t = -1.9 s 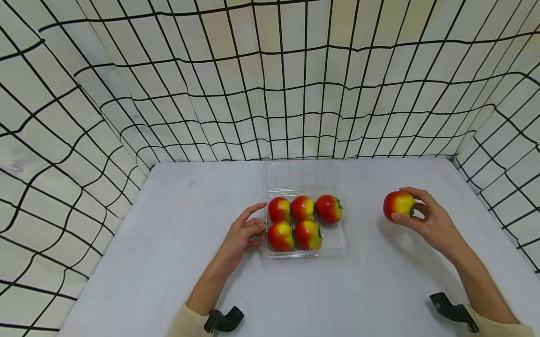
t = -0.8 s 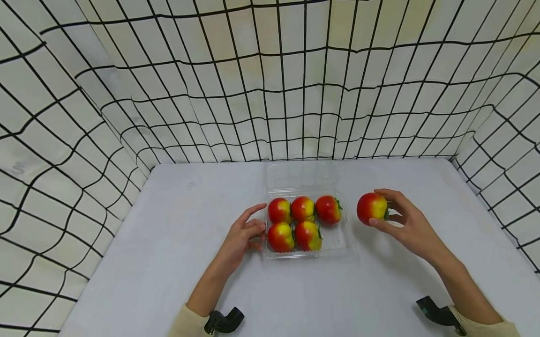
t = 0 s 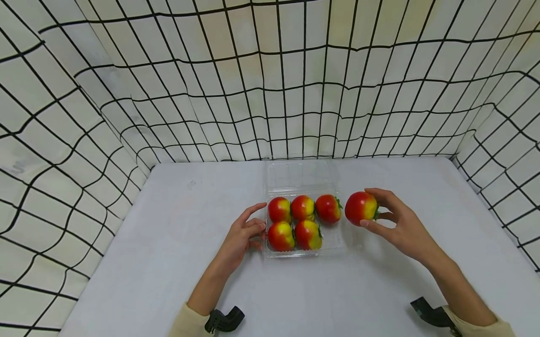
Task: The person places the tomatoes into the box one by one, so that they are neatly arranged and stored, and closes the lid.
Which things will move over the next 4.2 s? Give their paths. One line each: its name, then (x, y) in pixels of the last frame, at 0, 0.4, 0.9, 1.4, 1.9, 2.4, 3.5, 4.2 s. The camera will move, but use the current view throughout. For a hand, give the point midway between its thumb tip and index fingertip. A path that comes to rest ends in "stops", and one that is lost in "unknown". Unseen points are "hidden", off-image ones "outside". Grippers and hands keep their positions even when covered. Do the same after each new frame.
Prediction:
red and yellow tomato: (361, 209) (350, 212) (340, 220) (336, 230) (333, 233) stops
left hand: (255, 213) (255, 212) (254, 213) (255, 213) (255, 213) (255, 213) (254, 212) (254, 198)
right hand: (351, 207) (340, 211) (331, 219) (324, 230) (324, 232) (324, 229) (336, 198) (330, 192)

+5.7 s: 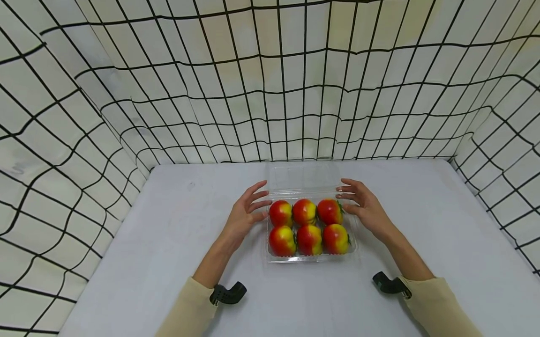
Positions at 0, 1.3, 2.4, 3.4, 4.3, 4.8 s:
clear plastic clamshell box: (308, 219) (308, 216) (308, 210) stops
left hand: (257, 197) (256, 197) (257, 175) (254, 171) (251, 156) (254, 158)
right hand: (330, 192) (333, 184) (336, 180) (337, 170) (340, 166) (345, 161)

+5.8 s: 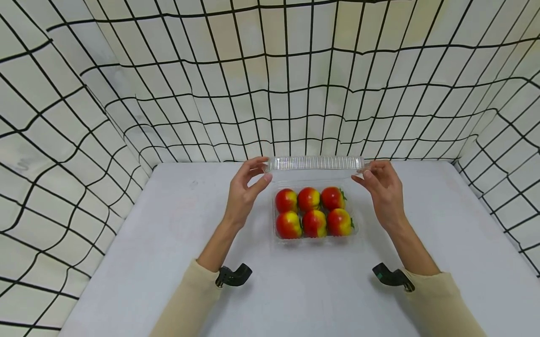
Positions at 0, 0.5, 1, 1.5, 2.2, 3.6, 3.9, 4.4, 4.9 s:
left hand: (259, 168) (262, 171) (263, 186) (264, 198) (265, 205) (263, 211) stops
right hand: (354, 171) (352, 182) (349, 186) (345, 195) (343, 202) (344, 209) stops

